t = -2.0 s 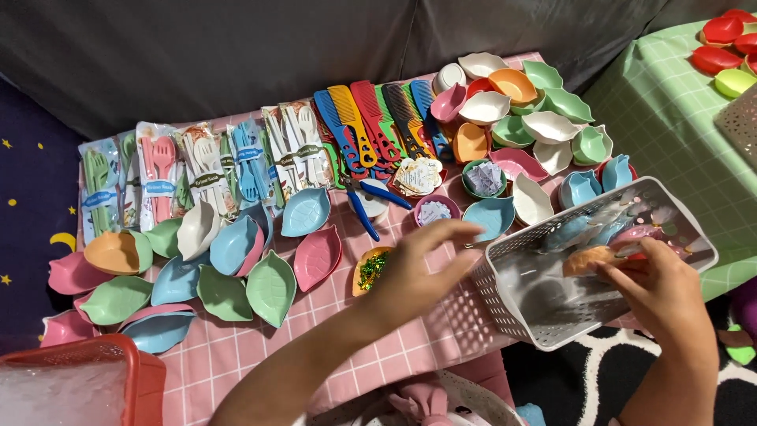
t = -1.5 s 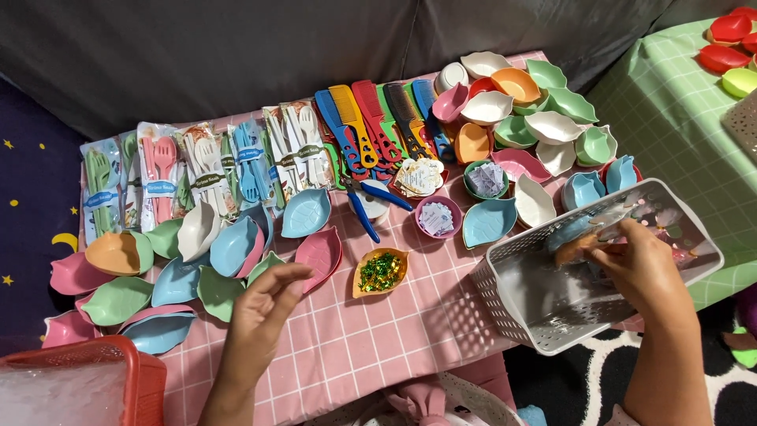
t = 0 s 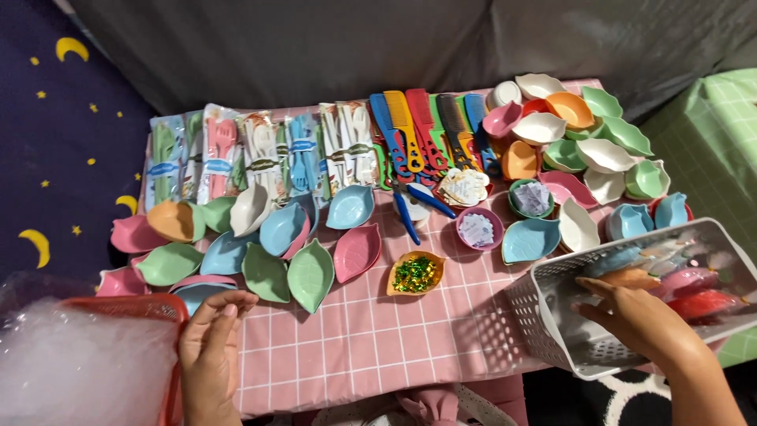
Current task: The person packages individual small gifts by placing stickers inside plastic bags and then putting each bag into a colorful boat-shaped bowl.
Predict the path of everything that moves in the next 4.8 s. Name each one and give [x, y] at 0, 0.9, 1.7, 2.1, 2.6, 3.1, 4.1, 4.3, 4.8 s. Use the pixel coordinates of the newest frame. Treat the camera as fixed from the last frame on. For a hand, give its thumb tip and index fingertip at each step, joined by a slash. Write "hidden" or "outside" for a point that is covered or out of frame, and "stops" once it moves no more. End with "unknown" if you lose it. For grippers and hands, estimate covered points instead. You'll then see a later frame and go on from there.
white leaf-shaped bowl: [577, 226] [577, 226] [577, 226] [577, 226] [577, 226] [589, 203] [418, 224] [403, 240] [387, 281]
small clear plastic bag: hidden hidden hidden [398, 322] [402, 330] [405, 305] [406, 285] [403, 279] [387, 294]
left hand: [232, 308]/[243, 297] [145, 385]/[134, 385] unknown
right hand: [578, 310]/[576, 277] [551, 314]/[554, 284] [617, 246]/[610, 233] [595, 230]/[603, 233] [585, 228]/[600, 220] [603, 199]/[609, 200] [422, 191]/[407, 187] [400, 213]/[384, 215] [388, 247]/[384, 243]

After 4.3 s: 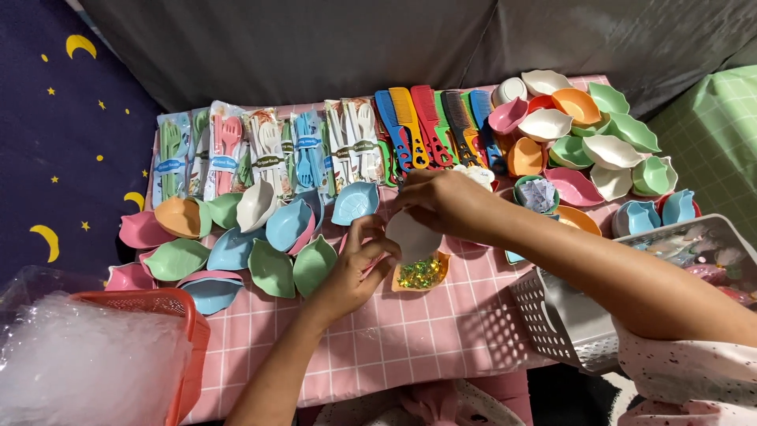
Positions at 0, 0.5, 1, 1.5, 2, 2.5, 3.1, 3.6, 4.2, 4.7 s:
white leaf-shaped bowl: [413, 234] [397, 274] [383, 251] [383, 241] [383, 241] [387, 246] [379, 246] [382, 244] [378, 269] [377, 265]
small clear plastic bag: [410, 275] [394, 289] [385, 266] [380, 272] [381, 273] [385, 271] [377, 263] [381, 254] [379, 271] [380, 259]
small white printed sticker: hidden hidden hidden hidden hidden [403, 202] [386, 237] [383, 238] [385, 261] [383, 263]
left hand: [393, 260]/[398, 257] [386, 264]/[380, 226] [374, 234]/[385, 226] [370, 235]/[383, 231] [356, 223]/[382, 221] [355, 227]/[380, 226] [360, 215]/[392, 221] [365, 232]/[370, 225] [360, 225]/[383, 222] [364, 234]/[370, 233]
right hand: [408, 209]/[392, 210] [396, 242]/[392, 239] [386, 212]/[378, 205] [520, 187]/[530, 187] [531, 191]/[537, 190] [415, 189]/[404, 186] [390, 219]/[390, 213] [384, 209]/[382, 186] [382, 240]/[379, 226] [373, 225]/[377, 218]

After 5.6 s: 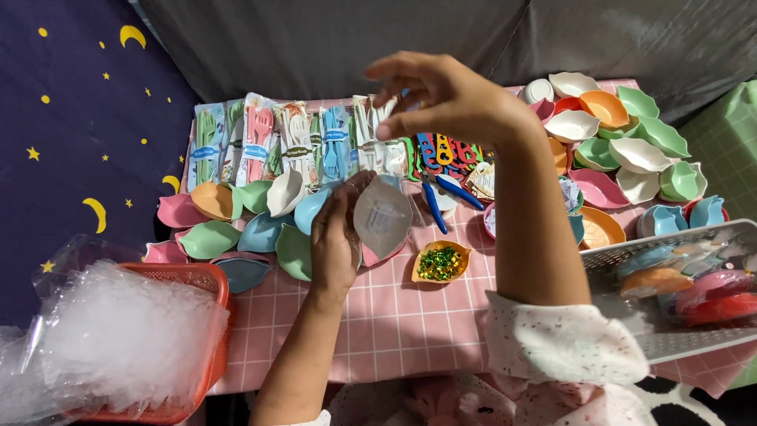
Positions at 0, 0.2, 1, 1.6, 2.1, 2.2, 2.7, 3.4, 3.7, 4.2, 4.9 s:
white leaf-shaped bowl: [382, 217] [381, 191] [412, 179] [416, 195] [420, 207] [421, 209] [413, 205] [404, 206] [407, 204] [414, 206] [406, 193]
small clear plastic bag: [382, 214] [382, 189] [413, 167] [415, 185] [418, 198] [418, 201] [413, 199] [404, 197] [406, 196] [411, 197] [403, 187]
small white printed sticker: [380, 220] [384, 195] [413, 197] [405, 207] [411, 220] [414, 222] [406, 216] [394, 215] [399, 214] [408, 215] [402, 206]
left hand: [339, 193]/[363, 174] [334, 165]/[357, 142] [370, 134]/[395, 123] [399, 169]/[416, 171] [410, 186]/[413, 172] [410, 187]/[413, 177] [412, 186]/[407, 178] [390, 175]/[394, 172] [396, 176]/[401, 172] [400, 178]/[405, 174] [390, 175]/[391, 170]
right hand: [380, 135]/[363, 85] [385, 145]/[378, 135] [431, 123]/[429, 115] [420, 146]/[405, 129] [410, 158]/[400, 167] [411, 157]/[401, 169] [408, 157]/[401, 174] [410, 168]/[398, 167] [409, 168]/[396, 169] [410, 166]/[397, 171] [405, 165]/[393, 166]

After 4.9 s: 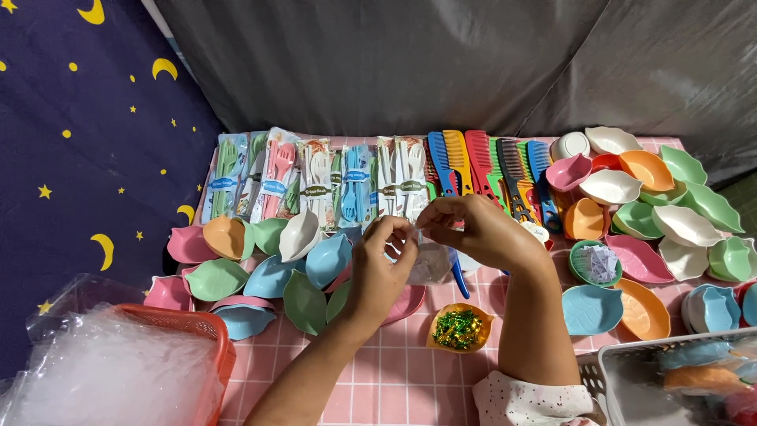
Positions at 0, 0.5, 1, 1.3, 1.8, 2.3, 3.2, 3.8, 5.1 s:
white leaf-shaped bowl: [427, 260] [428, 260] [428, 263] [434, 262] [430, 274] [433, 280] [437, 269] [428, 267] [437, 272]
small clear plastic bag: [425, 253] [426, 252] [428, 254] [433, 254] [430, 264] [432, 268] [435, 262] [426, 259] [435, 264]
small white printed sticker: [422, 274] [418, 266] [415, 272] [417, 277] [421, 286] [426, 290] [429, 281] [419, 275] [436, 282]
left hand: [411, 238]/[413, 233] [409, 229]/[421, 227] [417, 234]/[422, 230] [419, 241]/[421, 237] [423, 238]/[425, 232] [418, 242]/[423, 237] [427, 241]/[428, 241] [410, 235]/[410, 236] [425, 247]/[414, 244]
right hand: [429, 232]/[416, 230] [436, 231]/[424, 225] [438, 223]/[424, 221] [442, 218]/[428, 224] [433, 224]/[420, 218] [435, 234]/[424, 236] [431, 232]/[418, 231] [430, 235]/[421, 233] [424, 231]/[414, 229]

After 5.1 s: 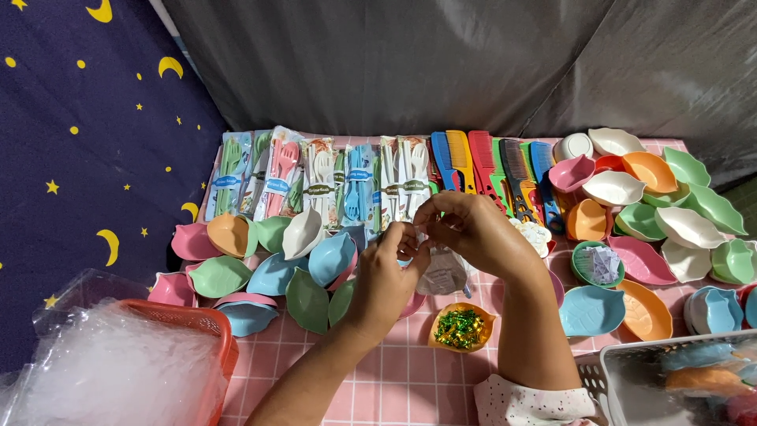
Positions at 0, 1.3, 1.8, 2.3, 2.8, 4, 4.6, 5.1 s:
white leaf-shaped bowl: [440, 271] [422, 263] [422, 264] [420, 266] [418, 256] [408, 245] stops
small clear plastic bag: [438, 263] [420, 254] [420, 254] [419, 256] [415, 250] [407, 239] stops
small white printed sticker: [439, 280] [413, 273] [415, 274] [417, 277] [412, 267] hidden hidden hidden
left hand: [428, 246]/[417, 243] [402, 226]/[401, 228] [404, 233]/[402, 228] [411, 235]/[401, 227] [396, 229]/[393, 229] [393, 229]/[392, 223] [398, 231]/[395, 226] [394, 225]/[392, 227]
right hand: [427, 230]/[417, 227] [414, 233]/[412, 228] [415, 225]/[406, 219] [412, 222]/[401, 202] [407, 224]/[414, 170] [406, 222]/[398, 219] [406, 223]/[400, 207] [405, 232]/[400, 229]

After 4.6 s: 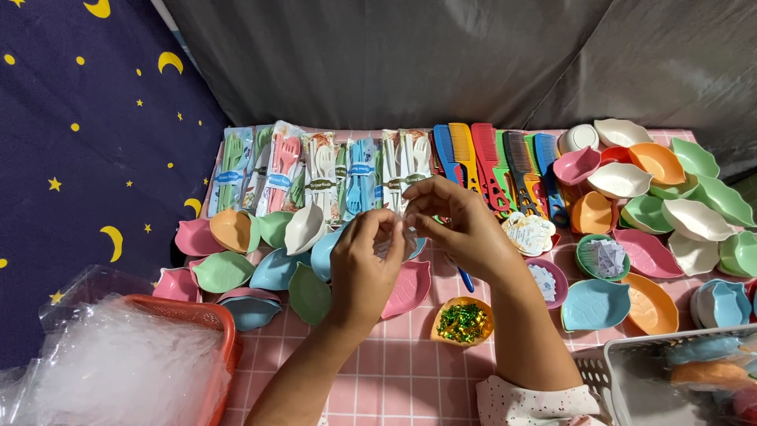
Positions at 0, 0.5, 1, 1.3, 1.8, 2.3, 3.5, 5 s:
white leaf-shaped bowl: [405, 241] [405, 244] [399, 243] [398, 257] [403, 281] [387, 256] [390, 272] [405, 244]
small clear plastic bag: [405, 234] [405, 238] [400, 235] [400, 250] [403, 269] [387, 244] [392, 258] [399, 236]
small white printed sticker: hidden hidden hidden hidden [405, 296] [391, 269] [383, 288] [408, 263]
left hand: [399, 226]/[396, 221] [395, 220]/[393, 222] [405, 232]/[401, 219] [405, 231]/[402, 222] [404, 229]/[412, 231] [383, 203]/[395, 210] [404, 236]/[417, 230] [385, 216]/[391, 208]
right hand: [407, 218]/[401, 202] [406, 226]/[401, 224] [411, 219]/[401, 206] [412, 221]/[402, 216] [406, 225]/[399, 218] [397, 219]/[398, 206] [407, 213]/[400, 215] [392, 255]/[416, 171]

